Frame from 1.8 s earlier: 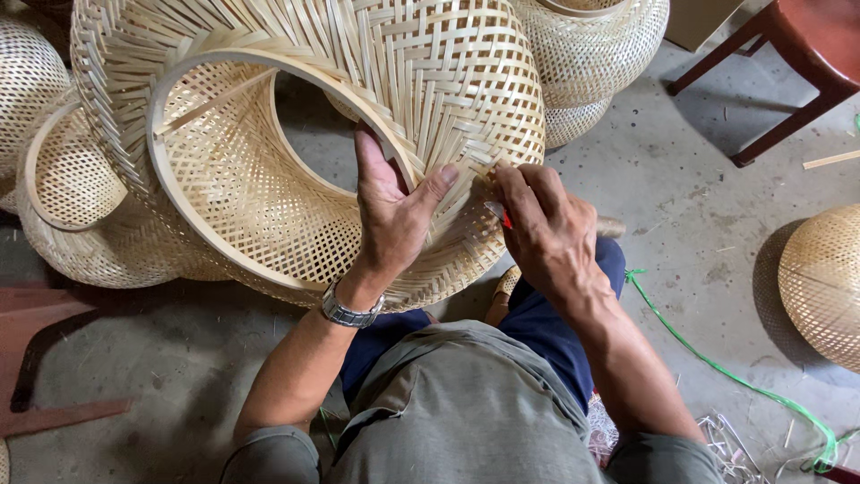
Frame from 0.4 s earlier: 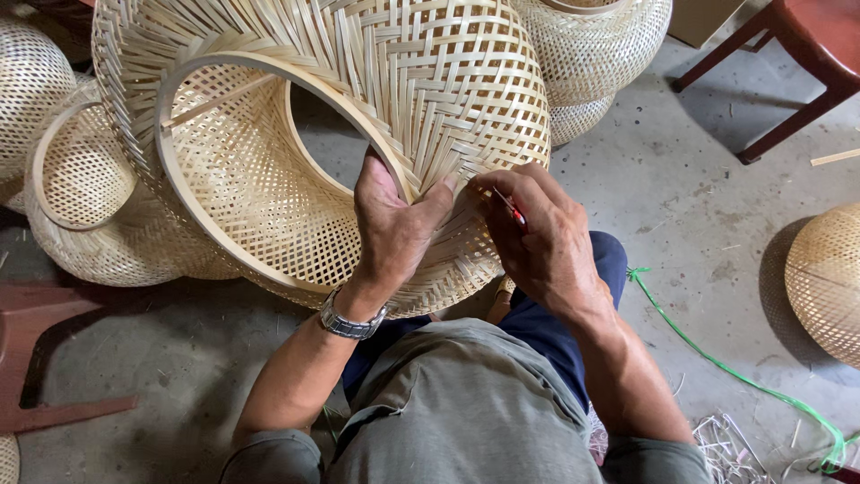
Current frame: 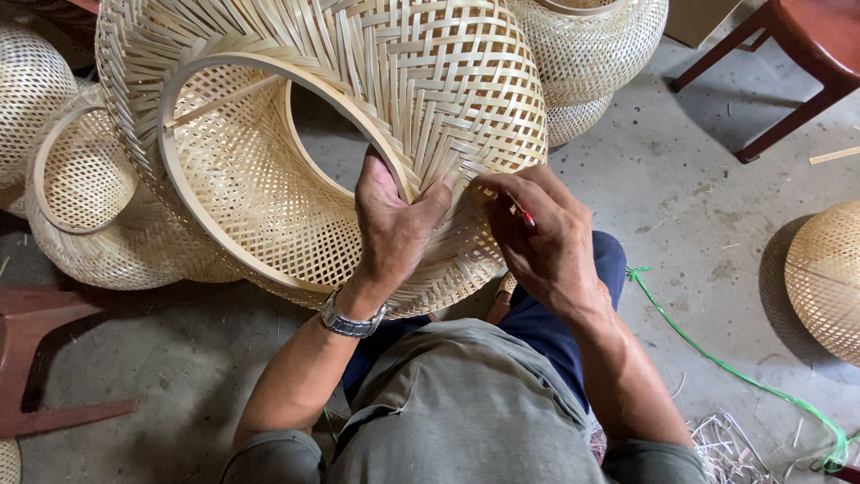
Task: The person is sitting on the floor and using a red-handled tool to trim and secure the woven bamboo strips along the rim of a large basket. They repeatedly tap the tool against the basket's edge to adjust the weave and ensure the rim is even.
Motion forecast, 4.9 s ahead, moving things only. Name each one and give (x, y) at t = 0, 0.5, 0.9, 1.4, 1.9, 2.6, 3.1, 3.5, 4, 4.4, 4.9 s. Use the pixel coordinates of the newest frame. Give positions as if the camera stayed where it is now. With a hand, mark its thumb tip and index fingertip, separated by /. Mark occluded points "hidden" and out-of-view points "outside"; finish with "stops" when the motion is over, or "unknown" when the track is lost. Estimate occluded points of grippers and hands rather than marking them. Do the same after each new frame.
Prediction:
large woven bamboo basket: (320, 134) (325, 134) (323, 133) (329, 130) (337, 124) (319, 128) (318, 136) (318, 133) (322, 131) (318, 130) (355, 123)
knife with red band and long handle: (529, 223) (530, 221) (525, 220) (524, 215) (574, 214) (546, 223) (526, 233) (535, 220) (559, 227) (600, 189) (577, 212)
left hand: (450, 180)/(425, 136) (453, 184)/(431, 144) (451, 181)/(431, 142) (445, 175)/(430, 134) (437, 160)/(418, 141) (447, 159)/(423, 156) (463, 177)/(436, 157) (460, 183)/(436, 162) (454, 179)/(437, 149) (428, 174)/(411, 197) (405, 72)/(407, 85)
right hand: (492, 205)/(482, 179) (485, 213)/(482, 181) (481, 208)/(480, 183) (478, 209)/(470, 173) (520, 180)/(535, 151) (510, 198)/(524, 178) (489, 205)/(492, 179) (494, 197)/(494, 180) (491, 212)/(489, 182) (550, 175)/(595, 116) (519, 182)/(573, 106)

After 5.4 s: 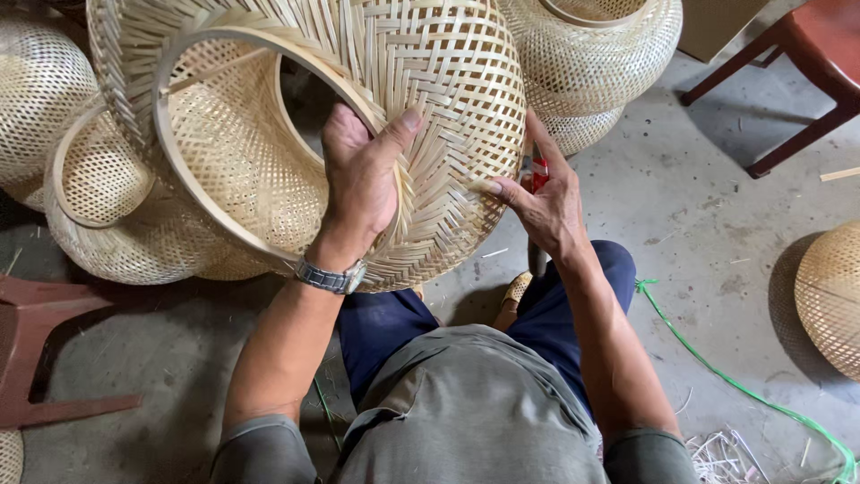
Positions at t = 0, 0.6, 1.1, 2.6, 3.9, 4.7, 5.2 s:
large woven bamboo basket: (309, 110) (295, 119) (297, 123) (310, 125) (307, 119) stops
knife with red band and long handle: (537, 202) (522, 220) (539, 205) (529, 214) (526, 216) (536, 277) (555, 230)
left hand: (414, 116)/(390, 94) (420, 136)/(404, 115) (423, 143)/(410, 128) (438, 149)/(412, 117) (416, 141)/(379, 140) (418, 134)/(391, 117) (415, 122)/(383, 103)
right hand: (486, 182)/(529, 109) (485, 186)/(492, 159) (483, 196)/(478, 161) (479, 200)/(476, 170) (498, 196)/(503, 160) (546, 217)/(513, 224) (535, 215)/(529, 194)

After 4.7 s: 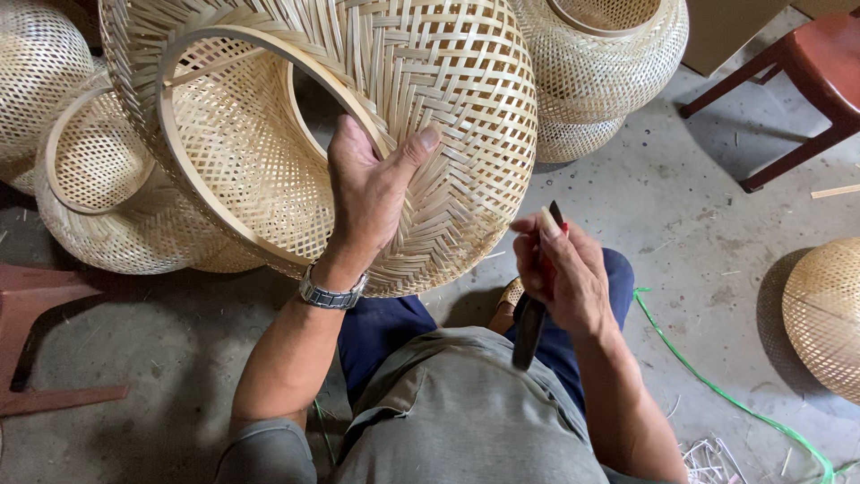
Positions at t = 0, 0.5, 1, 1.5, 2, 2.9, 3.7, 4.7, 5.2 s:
knife with red band and long handle: (540, 282) (561, 236) (554, 238) (555, 248) (552, 250) (569, 252) (575, 267) (561, 245) (568, 252)
left hand: (431, 134)/(402, 114) (428, 121)/(395, 100) (435, 134)/(399, 132) (447, 147)/(412, 149) (462, 154)/(413, 111) (447, 164)/(415, 149) (447, 163)/(424, 164) (419, 165)/(412, 153) (432, 174)/(422, 145)
right hand: (553, 223)/(519, 228) (543, 219)/(536, 198) (490, 208)/(515, 183) (489, 206)/(509, 210) (490, 209)/(507, 209) (499, 214)/(517, 206) (509, 213)/(523, 219) (483, 214)/(508, 214) (486, 209)/(515, 220)

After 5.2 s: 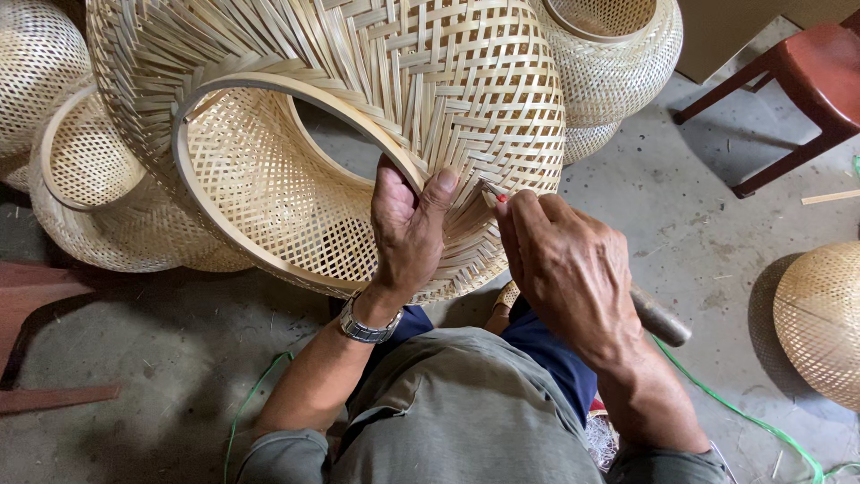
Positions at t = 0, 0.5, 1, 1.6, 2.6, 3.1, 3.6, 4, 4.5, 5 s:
large woven bamboo basket: (327, 124) (329, 123) (336, 120) (339, 114) (306, 85) (301, 121) (301, 125) stops
knife with red band and long handle: (580, 261) (585, 257) (595, 252) (595, 220) (535, 239) (552, 226) (577, 253) stops
left hand: (445, 179)/(433, 150) (448, 181)/(436, 154) (449, 180)/(439, 152) (436, 157)/(434, 144) (423, 116)/(393, 168) (435, 149)/(434, 148) (431, 174)/(425, 202) (441, 176)/(449, 177) (447, 186)/(460, 193) (450, 186)/(462, 192)
right hand: (499, 216)/(527, 227) (511, 210)/(536, 223) (511, 210)/(541, 226) (538, 194)/(571, 150) (493, 215)/(529, 157) (517, 210)/(544, 163) (525, 230)/(533, 184) (506, 222)/(515, 193) (498, 216)/(513, 209) (499, 217)/(520, 217)

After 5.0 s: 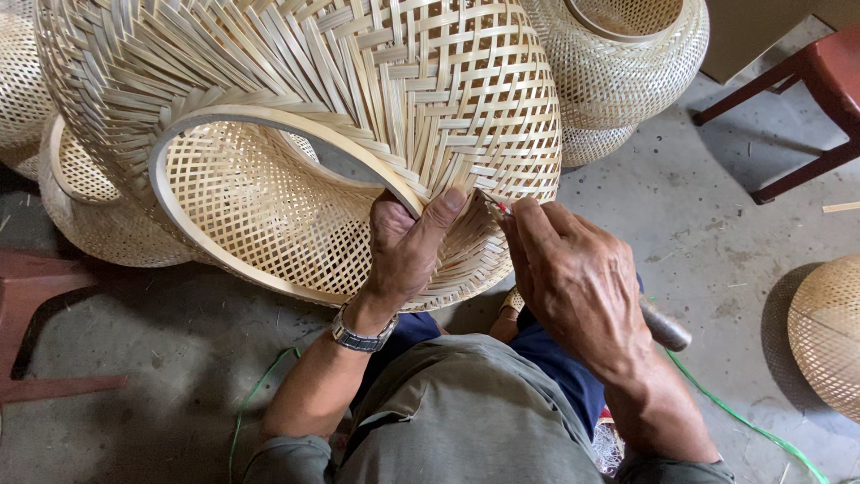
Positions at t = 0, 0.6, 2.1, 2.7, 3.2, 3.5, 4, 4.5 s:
large woven bamboo basket: (300, 134) (301, 134) (336, 131) (303, 120) (315, 137) (301, 143) stops
knife with red band and long handle: (580, 266) (592, 265) (576, 234) (565, 256) (538, 242) (558, 246) (598, 276) (607, 283)
left hand: (454, 196)/(467, 202) (456, 201)/(464, 219) (359, 134)/(401, 173) (360, 56)/(344, 32) (380, 97)/(371, 83) (378, 110)/(373, 90) (396, 124)/(395, 105) (405, 129)/(397, 102)
right hand: (504, 229)/(526, 231) (512, 225)/(533, 226) (529, 230)/(570, 139) (519, 226)/(554, 172) (502, 213)/(512, 180) (518, 223)/(538, 189) (510, 231)/(532, 232) (518, 226)/(544, 239)

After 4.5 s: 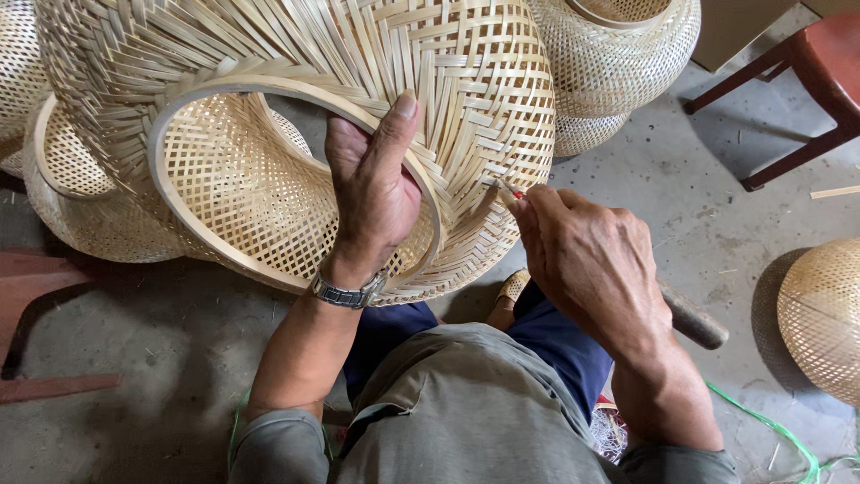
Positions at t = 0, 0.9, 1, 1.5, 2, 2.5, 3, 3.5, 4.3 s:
large woven bamboo basket: (298, 124) (287, 116) (284, 115) (307, 119) (307, 122) (311, 120) (326, 118) (318, 123) (319, 127)
knife with red band and long handle: (605, 261) (562, 221) (570, 210) (547, 224) (518, 214) (521, 211) (561, 214) (559, 235) (524, 223)
left hand: (403, 109)/(395, 82) (402, 125)/(370, 79) (397, 125)/(365, 80) (437, 158)/(429, 131) (437, 173)/(430, 140) (442, 173)/(429, 126) (415, 157)/(407, 108) (443, 156)/(428, 131) (450, 175)/(441, 137)
right hand: (516, 206)/(541, 220) (519, 206)/(534, 172) (515, 201)/(568, 137) (494, 209)/(519, 161) (466, 203)/(480, 167) (469, 202)/(483, 172) (507, 201)/(560, 129) (505, 210)/(526, 177) (475, 210)/(481, 180)

